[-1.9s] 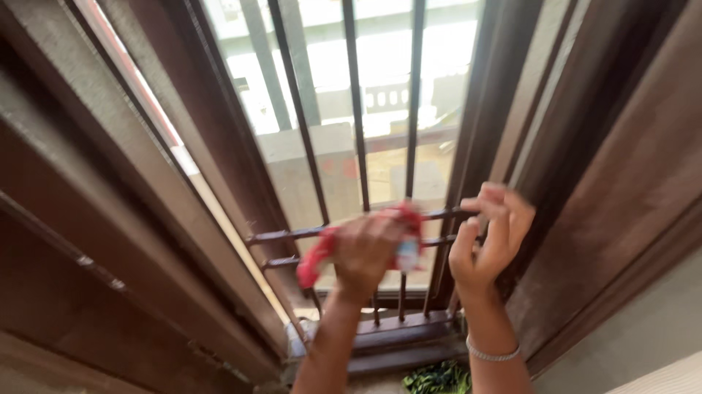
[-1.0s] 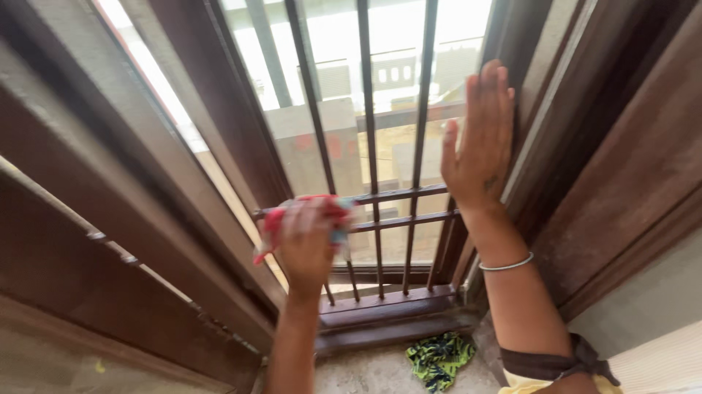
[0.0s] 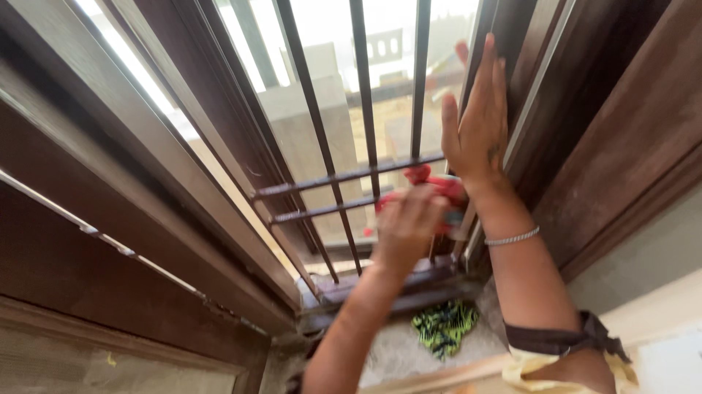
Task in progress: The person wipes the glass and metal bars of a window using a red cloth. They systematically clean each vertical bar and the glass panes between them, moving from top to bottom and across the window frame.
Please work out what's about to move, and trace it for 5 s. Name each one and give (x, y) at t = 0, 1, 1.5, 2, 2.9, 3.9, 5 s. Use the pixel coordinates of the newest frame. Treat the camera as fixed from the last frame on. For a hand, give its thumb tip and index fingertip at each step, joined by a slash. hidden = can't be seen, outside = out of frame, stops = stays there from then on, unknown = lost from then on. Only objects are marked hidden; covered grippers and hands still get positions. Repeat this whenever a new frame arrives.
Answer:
red patterned cloth: (430, 195) (315, 220) (329, 202) (342, 200) (382, 208) (414, 190) (463, 176)
left hand: (430, 211)/(435, 200) (313, 202)/(283, 203) (354, 205)/(324, 206) (341, 199)/(329, 201) (382, 209)/(365, 188) (435, 201)/(399, 182) (450, 171)/(448, 165)
right hand: (448, 94)/(494, 39) (460, 107)/(491, 35) (461, 109)/(490, 46) (462, 108)/(470, 60) (460, 113)/(461, 86) (455, 97)/(460, 65) (466, 103)/(464, 74)

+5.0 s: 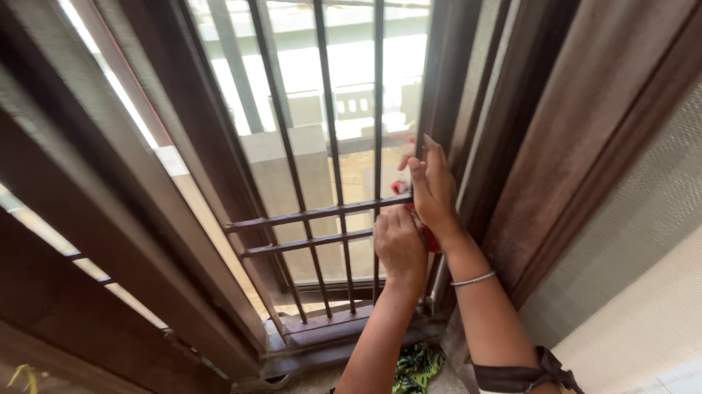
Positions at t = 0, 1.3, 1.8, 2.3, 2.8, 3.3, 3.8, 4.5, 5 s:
red patterned cloth: (419, 222) (241, 231) (279, 182) (262, 219) (302, 123) (308, 216) (332, 146) (306, 252) (377, 130)
left hand: (408, 217)/(405, 212) (261, 223)/(190, 200) (250, 156)/(229, 146) (277, 233)/(238, 206) (303, 128)/(274, 116) (314, 233)/(286, 217) (349, 132)/(317, 113) (348, 243)/(315, 234) (397, 146)/(365, 124)
right hand: (413, 161)/(412, 139) (398, 163)/(409, 146) (395, 168)/(412, 147) (403, 164)/(411, 140) (409, 166)/(414, 146) (411, 168)/(413, 148) (408, 164)/(412, 147) (416, 166)/(415, 146) (418, 166)/(420, 145)

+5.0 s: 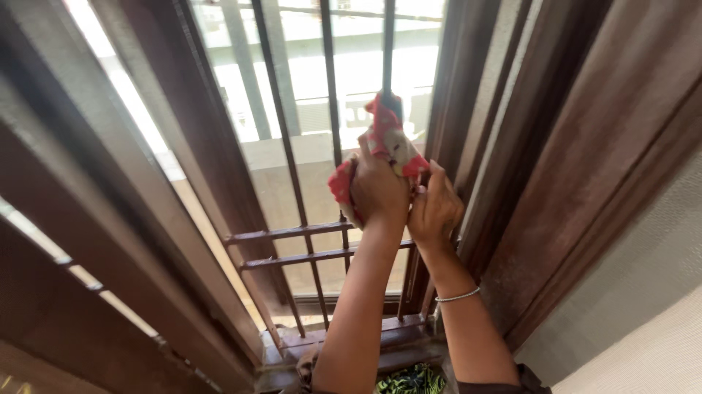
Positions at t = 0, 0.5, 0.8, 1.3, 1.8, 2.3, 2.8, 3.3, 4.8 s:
red patterned cloth: (384, 144) (384, 176) (382, 226) (390, 211) (358, 252) (293, 263) (291, 295) (333, 264) (394, 251)
left hand: (404, 162)/(373, 139) (398, 190)/(375, 170) (390, 233)/(364, 208) (430, 214)/(430, 189) (380, 258)/(379, 243) (294, 251)/(262, 249) (304, 287)/(255, 272) (321, 254)/(300, 244) (387, 241)/(371, 230)
right hand: (424, 183)/(428, 162) (423, 187)/(420, 166) (432, 189)/(424, 162) (460, 205)/(457, 168) (420, 173)/(431, 147) (414, 198)/(434, 167) (418, 193)/(436, 160) (417, 196)/(436, 163) (418, 200)/(428, 161)

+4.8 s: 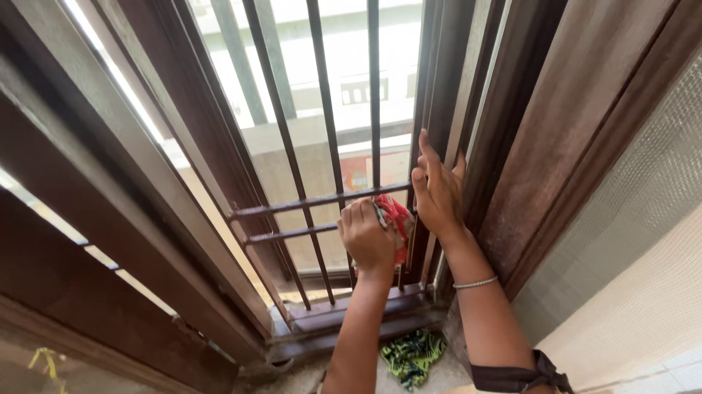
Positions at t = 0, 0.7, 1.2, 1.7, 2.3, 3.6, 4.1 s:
red patterned cloth: (393, 224) (396, 272) (252, 139) (292, 242) (310, 171) (359, 209) (432, 243)
left hand: (386, 215)/(370, 204) (393, 262)/(385, 233) (240, 106)/(226, 91) (295, 238)/(278, 213) (323, 179)/(287, 144) (373, 217)/(363, 203) (402, 256)/(380, 205)
right hand: (415, 171)/(425, 134) (407, 173)/(423, 137) (414, 165)/(424, 147) (413, 167)/(422, 150) (421, 169)/(426, 153) (419, 179)/(427, 160) (467, 228)/(466, 216)

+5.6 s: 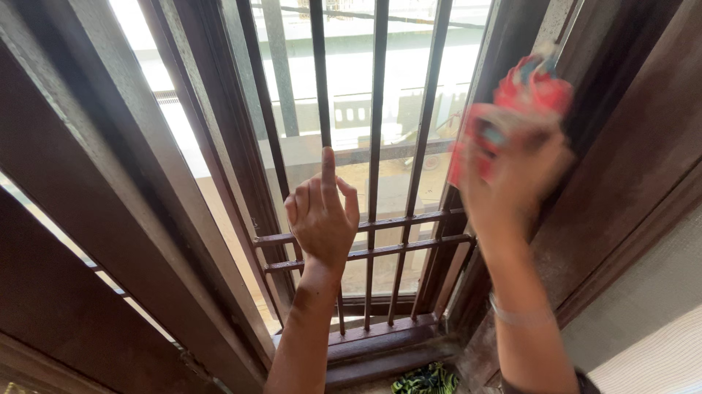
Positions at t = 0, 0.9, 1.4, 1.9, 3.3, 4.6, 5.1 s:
red patterned cloth: (516, 112) (436, 228) (433, 245) (315, 247) (357, 246) (420, 236) (428, 269)
left hand: (337, 179)/(321, 156) (334, 190)/(323, 168) (435, 244)/(431, 226) (303, 235)/(290, 235) (350, 240)/(343, 233) (418, 240)/(413, 226) (429, 246)/(424, 236)
right hand: (470, 138)/(517, 116) (416, 237)/(433, 224) (454, 270)/(405, 256) (443, 186)/(462, 172) (443, 176)/(466, 152) (445, 179)/(466, 155) (437, 186)/(459, 151)

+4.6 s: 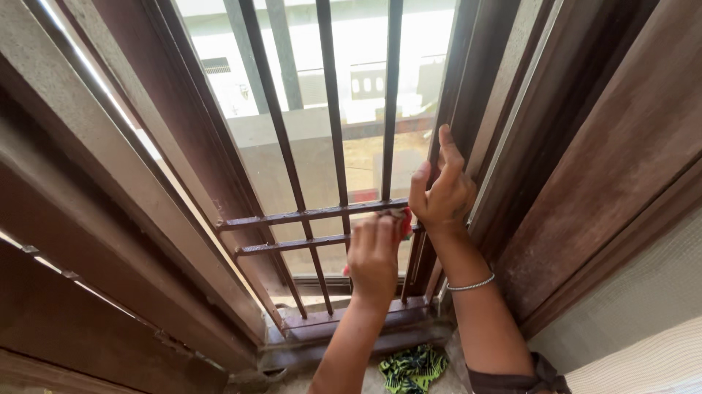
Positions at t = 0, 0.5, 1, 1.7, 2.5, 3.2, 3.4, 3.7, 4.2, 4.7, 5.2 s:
red patterned cloth: (398, 224) (407, 259) (383, 237) (241, 129) (271, 245) (274, 231) (317, 217) (298, 272) (324, 224) (352, 193) (359, 240)
left hand: (397, 228)/(390, 214) (409, 234)/(403, 224) (375, 248)/(380, 226) (243, 119)/(200, 100) (289, 236)/(251, 210) (326, 180)/(321, 171) (331, 226)/(316, 213) (282, 278)/(275, 248) (353, 165)/(355, 124) (377, 195)/(361, 169) (332, 218)/(303, 198)

